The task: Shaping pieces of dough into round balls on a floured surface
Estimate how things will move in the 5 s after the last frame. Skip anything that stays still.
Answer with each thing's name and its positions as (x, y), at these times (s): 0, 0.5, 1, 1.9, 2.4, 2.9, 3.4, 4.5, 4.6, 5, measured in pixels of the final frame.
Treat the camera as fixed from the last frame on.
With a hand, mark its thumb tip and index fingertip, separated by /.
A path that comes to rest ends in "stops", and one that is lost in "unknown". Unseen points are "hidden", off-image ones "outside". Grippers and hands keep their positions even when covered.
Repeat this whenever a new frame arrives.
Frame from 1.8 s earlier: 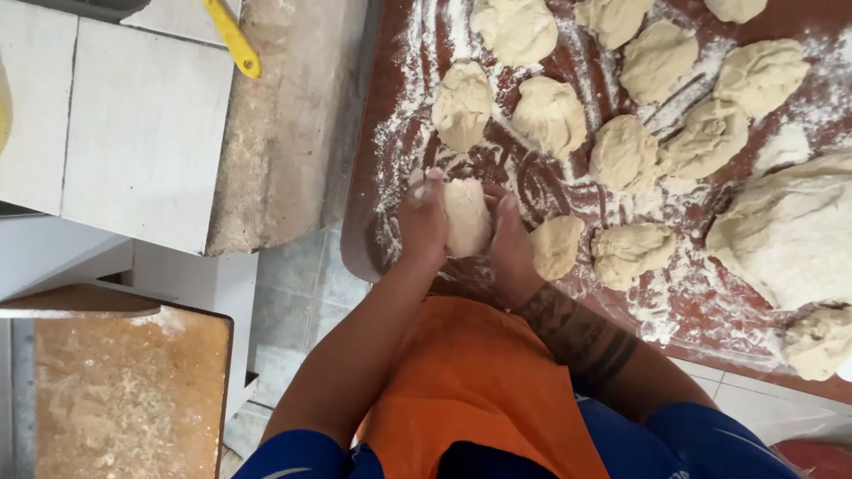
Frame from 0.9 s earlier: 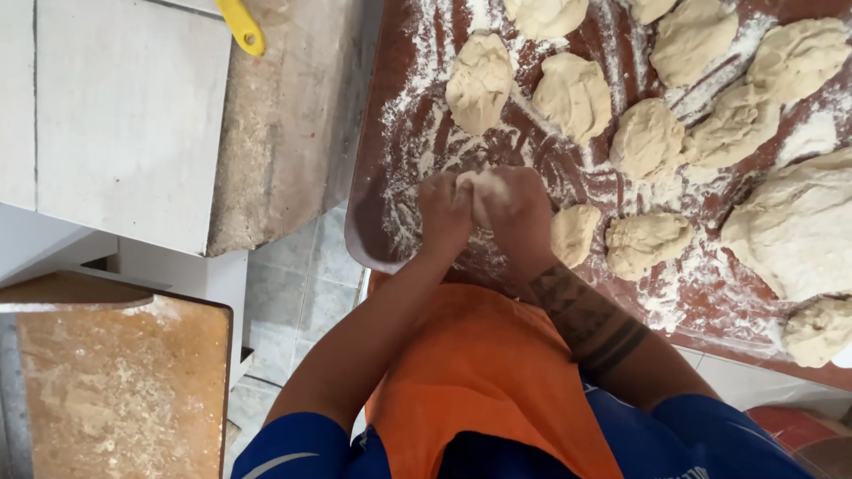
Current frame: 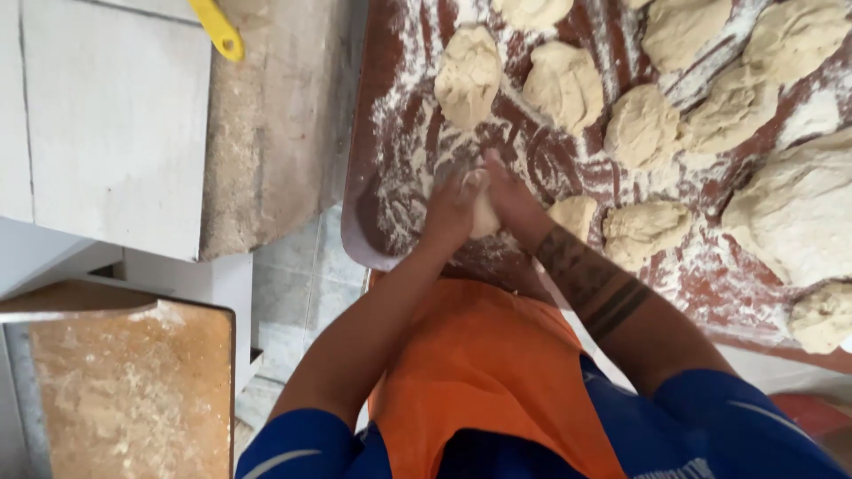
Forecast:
piece of pale dough: (483, 206) (472, 209) (487, 169) (473, 188) (479, 191) (454, 180) (416, 200) (431, 203) (420, 209) (418, 206)
left hand: (473, 171)/(474, 167) (449, 169)/(455, 175) (459, 152)/(458, 154) (451, 159)/(435, 146) (441, 159)/(433, 154) (432, 159)/(421, 165) (378, 172)/(407, 161) (382, 173)/(400, 159) (391, 166)/(405, 168) (379, 182)/(398, 171)
right hand: (470, 174)/(476, 180) (460, 191)/(466, 191) (495, 160)/(505, 165) (505, 153)/(489, 180) (473, 193)/(485, 190) (449, 163)/(454, 156) (395, 223)/(401, 167) (424, 192)/(443, 195) (411, 212)/(412, 209) (413, 193)/(432, 208)

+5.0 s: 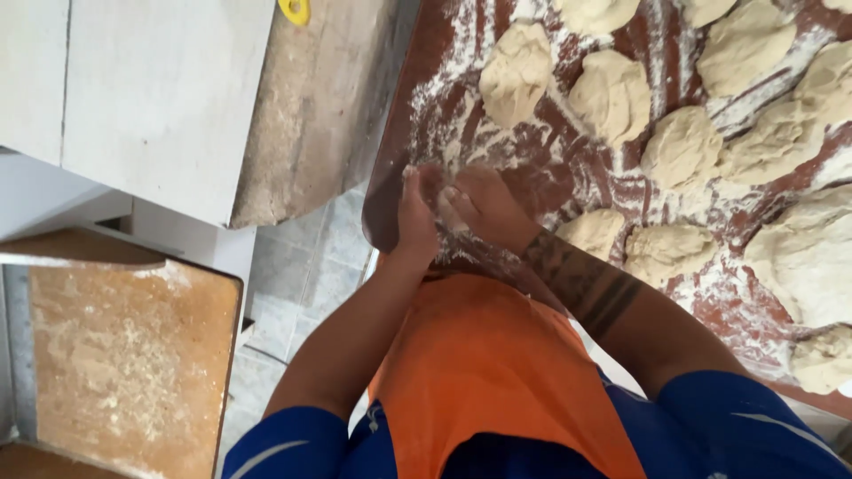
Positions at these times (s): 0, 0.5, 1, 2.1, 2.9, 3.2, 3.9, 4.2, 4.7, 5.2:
piece of pale dough: (446, 200) (447, 193) (451, 196) (439, 197) (451, 201) (505, 57) outside outside outside hidden
piece of pale dough: (516, 73) (516, 73) (516, 73) (516, 73) (516, 73) (514, 67) (510, 55) (474, 151) (482, 184) (469, 189)
left hand: (413, 170)/(432, 161) (423, 167)/(451, 159) (401, 166)/(453, 153) (439, 172)/(412, 148) (460, 181)/(431, 164) (411, 141)/(404, 124) (419, 189)/(417, 177) (413, 187)/(415, 180) (460, 147)/(478, 162) (441, 150)/(454, 164)
right hand: (449, 186)/(464, 203) (437, 197)/(456, 205) (435, 195)/(455, 186) (535, 175)/(524, 174) (458, 220)/(479, 179) (462, 37)/(522, 11) (472, 74)/(490, 40) (460, 182)/(453, 163) (496, 179)/(500, 161) (500, 174)/(481, 149)

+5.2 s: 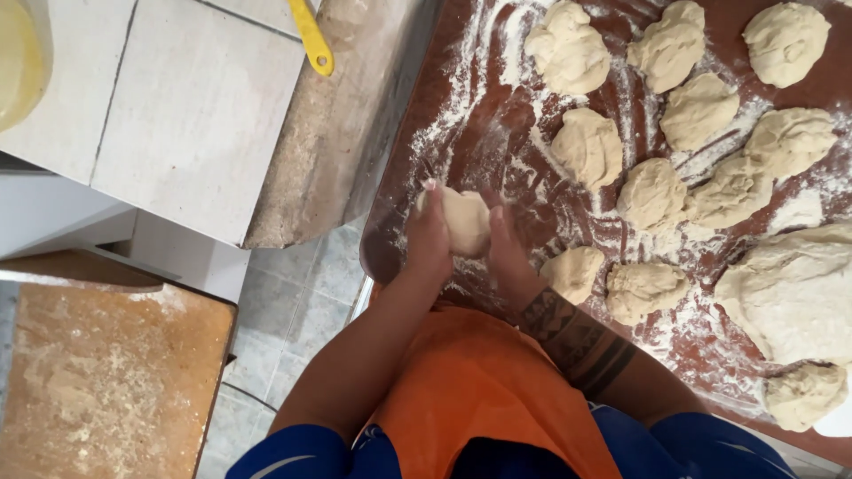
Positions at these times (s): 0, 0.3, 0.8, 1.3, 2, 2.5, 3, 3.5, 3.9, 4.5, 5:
piece of pale dough: (462, 221) (479, 202) (462, 206) (469, 223) (474, 200) (467, 206) (457, 190) (444, 187) (444, 200) (519, 188) (522, 183)
left hand: (438, 186)/(449, 199) (438, 191)/(414, 166) (429, 178)/(443, 184) (449, 183)/(457, 183) (454, 181)/(471, 183) (444, 172)/(443, 166) (435, 170)/(428, 171) (414, 163)/(438, 171) (421, 169)/(423, 163) (468, 167)/(464, 159) (493, 160)/(485, 169)
right hand: (490, 206)/(473, 186) (472, 207)/(487, 184) (483, 175)/(474, 184) (456, 188)/(451, 195) (465, 187)/(472, 173) (449, 181)/(458, 179) (460, 192)/(468, 183) (462, 165)/(442, 154) (438, 156)/(425, 170) (501, 201)/(513, 185) (518, 170)/(525, 159)

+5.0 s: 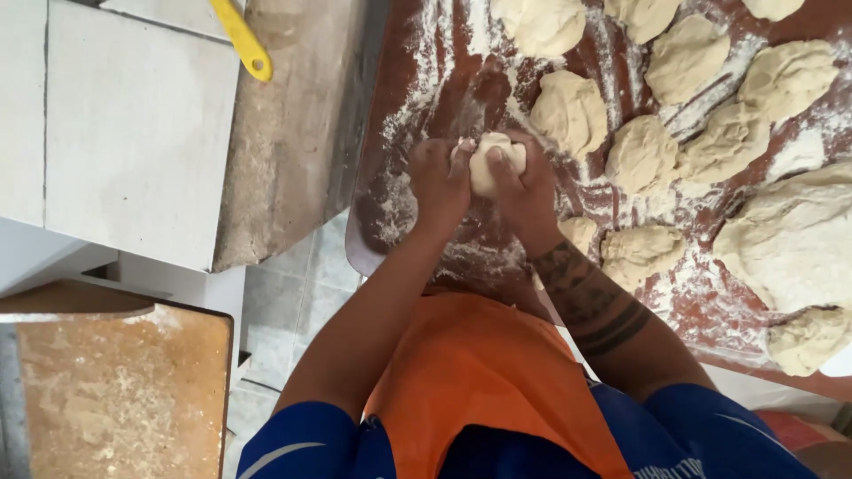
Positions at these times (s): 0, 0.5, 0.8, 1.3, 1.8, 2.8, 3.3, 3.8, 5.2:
piece of pale dough: (497, 165) (463, 163) (479, 164) (464, 186) (459, 193) (393, 221) (382, 228) (390, 229) (424, 227)
left hand: (463, 143)/(457, 153) (425, 132)/(467, 145) (443, 140)/(434, 132) (440, 171)/(473, 163) (431, 167)/(467, 169) (358, 211)/(390, 191) (346, 215)/(377, 200) (345, 218)/(386, 197) (430, 211)/(410, 186)
right hand: (489, 153)/(497, 139) (474, 151)/(477, 132) (474, 167)/(482, 148) (455, 178)/(464, 157) (437, 213)/(471, 190) (366, 245)/(389, 217) (359, 244)/(368, 222) (375, 250)/(388, 225) (504, 245)/(512, 225)

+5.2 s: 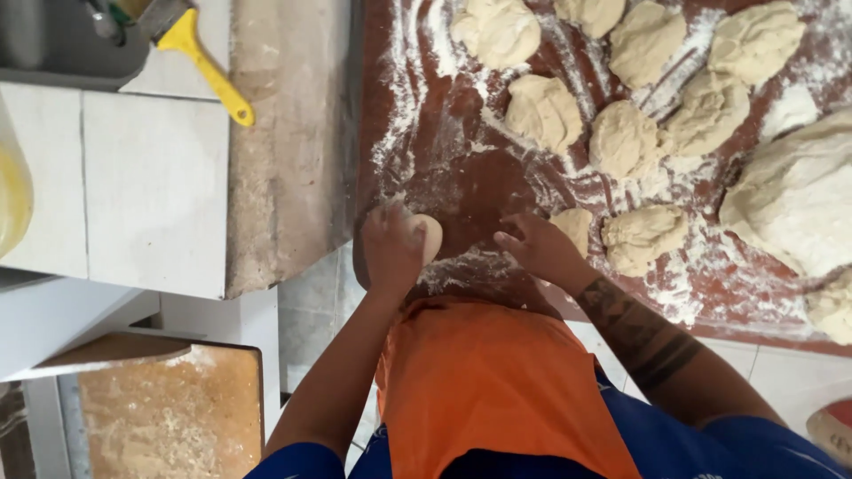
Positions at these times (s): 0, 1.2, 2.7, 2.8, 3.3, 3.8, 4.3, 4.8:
piece of pale dough: (422, 238) (454, 191) (408, 52) stops
piece of pale dough: (497, 29) (497, 29) outside (454, 11) (458, 220) (406, 233) (424, 232) (436, 229)
left hand: (422, 221)/(400, 201) (384, 220)/(375, 207) (384, 256)/(384, 242) (386, 258)/(385, 245) (387, 257)/(385, 249) (365, 266)/(358, 257) (387, 218)/(427, 206) (422, 211)/(428, 219)
right hand: (496, 242)/(503, 224) (449, 189)/(456, 175) outside (472, 26)/(466, 11) (453, 235)/(447, 222) (400, 248)/(388, 245) (435, 249)/(426, 238) (483, 216)/(472, 186)

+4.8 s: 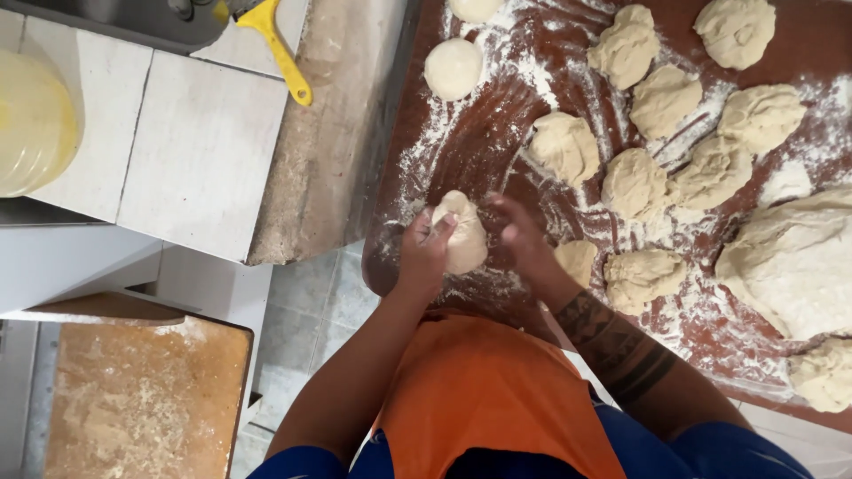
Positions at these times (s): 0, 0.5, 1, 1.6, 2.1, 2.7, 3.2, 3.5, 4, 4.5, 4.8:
piece of pale dough: (459, 233) (467, 232) (477, 233) (468, 225) (467, 219) (450, 221) (422, 216) (440, 235) (443, 226) (478, 252) (477, 240)
left hand: (449, 213)/(452, 223) (470, 199)/(442, 199) (465, 204)/(451, 219) (438, 184)/(464, 206) (420, 212)/(433, 220) (413, 206)/(414, 210) (390, 191)/(418, 205) (406, 213)/(402, 209) (419, 196)/(438, 205) (469, 224)/(474, 228) (462, 213)/(473, 240)
right hand: (508, 226)/(498, 200) (488, 207)/(474, 202) (495, 201)/(485, 200) (486, 204)/(478, 194) (448, 226)/(453, 221) (445, 225)/(454, 207) (440, 180)/(425, 186) (433, 241)/(441, 222) (455, 205)/(448, 194) (471, 208)/(467, 223) (471, 230)/(471, 209)

